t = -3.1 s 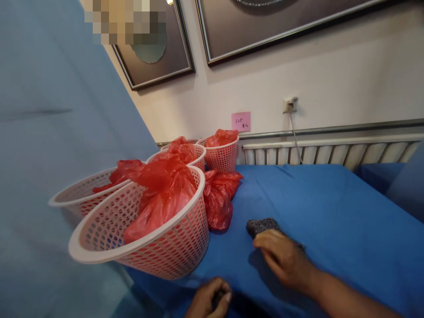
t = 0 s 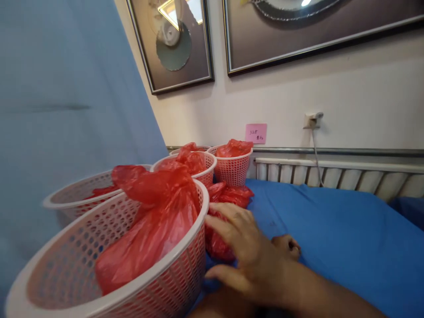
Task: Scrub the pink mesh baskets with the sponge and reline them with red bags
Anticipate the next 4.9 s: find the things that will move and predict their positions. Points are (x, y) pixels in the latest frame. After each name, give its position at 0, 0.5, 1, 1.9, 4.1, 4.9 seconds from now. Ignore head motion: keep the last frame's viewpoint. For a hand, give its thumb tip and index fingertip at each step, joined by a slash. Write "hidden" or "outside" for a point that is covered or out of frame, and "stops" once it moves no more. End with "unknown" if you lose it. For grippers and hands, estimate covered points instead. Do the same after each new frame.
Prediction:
pink mesh basket: (119, 261) (124, 274) (357, 177) (292, 199) (301, 200) (317, 205)
filled red plastic bag: (152, 225) (160, 243) (371, 168) (293, 192) (150, 230) (178, 244)
right hand: (212, 262)/(209, 219) outside (341, 226)/(324, 220) (288, 246)/(283, 245) (303, 253)/(294, 238) (301, 249)/(293, 240)

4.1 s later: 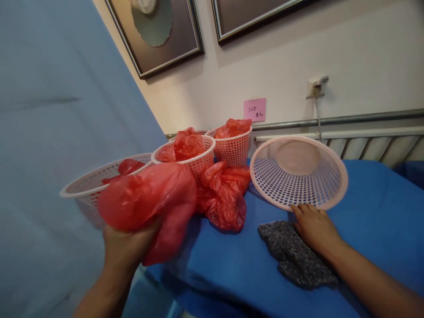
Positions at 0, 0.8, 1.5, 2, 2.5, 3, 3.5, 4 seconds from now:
pink mesh basket: (298, 172) (313, 175) (314, 174) (315, 171) (318, 168) (317, 158) (312, 171) (301, 167)
filled red plastic bag: (152, 208) (184, 220) (183, 216) stops
dark gray scrubbing sponge cloth: (296, 255) (296, 255) (296, 255) (296, 255) (296, 255) (305, 233) (340, 175) (338, 168)
left hand: (163, 209)/(144, 196) (195, 233)/(189, 220) (194, 243)/(177, 223) (367, 147)/(341, 149) (349, 137)/(339, 138) (296, 188)/(297, 173) (289, 201)/(293, 198) (294, 195)/(296, 186)
right hand: (299, 218)/(291, 207) (297, 216)/(291, 209) (297, 214)/(291, 207) (287, 208)/(280, 194) (287, 226)/(285, 210) (305, 237)/(296, 215) (339, 182)/(344, 166) (319, 187)/(335, 167)

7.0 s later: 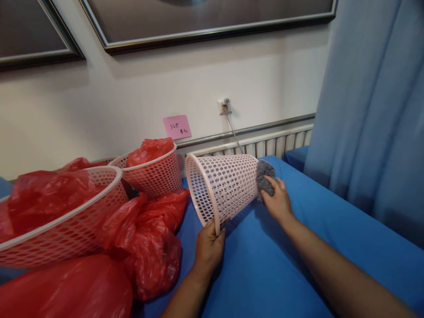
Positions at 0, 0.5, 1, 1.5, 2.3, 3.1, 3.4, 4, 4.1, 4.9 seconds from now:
pink mesh basket: (224, 188) (228, 186) (229, 186) (230, 185) (231, 186) (234, 187) (226, 188) (228, 188) stops
dark gray scrubbing sponge cloth: (265, 178) (231, 204) (228, 214) (233, 213) (231, 211) (248, 190) (265, 180) (274, 180) (246, 189) (229, 215)
right hand: (261, 192)/(260, 179) (246, 223)/(234, 208) (239, 235)/(226, 218) (241, 239)/(226, 222) (241, 232)/(229, 215) (256, 207)/(250, 192) (264, 193)/(264, 180) (271, 184)/(273, 172) (254, 209)/(247, 190) (242, 235)/(228, 218)

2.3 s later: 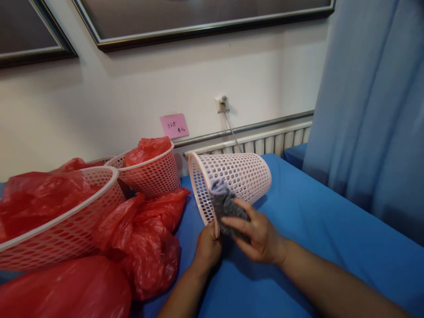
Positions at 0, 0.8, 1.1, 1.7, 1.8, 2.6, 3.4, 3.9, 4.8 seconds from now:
pink mesh basket: (229, 185) (231, 187) (224, 187) (225, 187) (228, 187) (228, 187) (224, 186) (227, 185) (219, 188)
dark gray scrubbing sponge cloth: (229, 210) (246, 189) (263, 179) (272, 178) (244, 188) (227, 215) (225, 211) (227, 216) (258, 181)
left hand: (226, 230)/(235, 222) (227, 224)/(230, 217) (228, 235)/(233, 221) (222, 234)/(236, 219) (225, 235)/(238, 221) (226, 232)/(233, 232) (222, 224)/(222, 215) (225, 230)/(232, 229) (218, 229)/(219, 212)
right hand: (239, 232)/(226, 215) (254, 206)/(248, 191) (261, 192)/(262, 179) (269, 182)/(271, 171) (251, 208)/(245, 190) (239, 234)/(225, 218) (243, 226)/(230, 212) (238, 237)/(223, 220) (258, 193)/(257, 179)

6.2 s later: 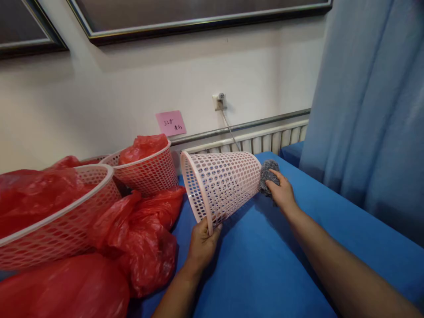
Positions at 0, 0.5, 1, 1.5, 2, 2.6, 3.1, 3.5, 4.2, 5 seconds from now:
pink mesh basket: (220, 185) (222, 187) (226, 186) (218, 186) (220, 185) (224, 185) (230, 184) (223, 183) (223, 186) (228, 183)
dark gray scrubbing sponge cloth: (268, 177) (254, 177) (223, 213) (253, 179) (254, 178) (255, 177) (224, 211) (255, 176) (267, 172) (231, 203)
left hand: (223, 223)/(224, 214) (222, 228)/(230, 229) (230, 230)/(228, 217) (225, 225)/(229, 216) (225, 221)/(235, 217) (220, 221)/(222, 215) (225, 228)/(230, 229) (222, 224)/(230, 219) (227, 228)/(231, 217) (225, 232)/(233, 225)
right hand: (266, 180)/(267, 170) (257, 190)/(253, 175) (237, 244)/(218, 232) (255, 194)/(253, 178) unknown

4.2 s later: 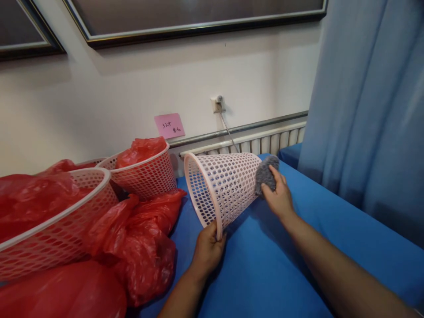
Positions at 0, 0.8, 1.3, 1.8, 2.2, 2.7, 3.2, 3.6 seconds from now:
dark gray scrubbing sponge cloth: (266, 174) (231, 206) (265, 175) (240, 190) (242, 188) (258, 177) (229, 202) (234, 197)
right hand: (262, 186)/(267, 168) (243, 225)/(231, 203) (265, 185)/(264, 171) (249, 208)/(242, 189) (248, 209)/(240, 187) (260, 192)/(258, 175) (242, 220)/(231, 202) (242, 218)/(233, 196)

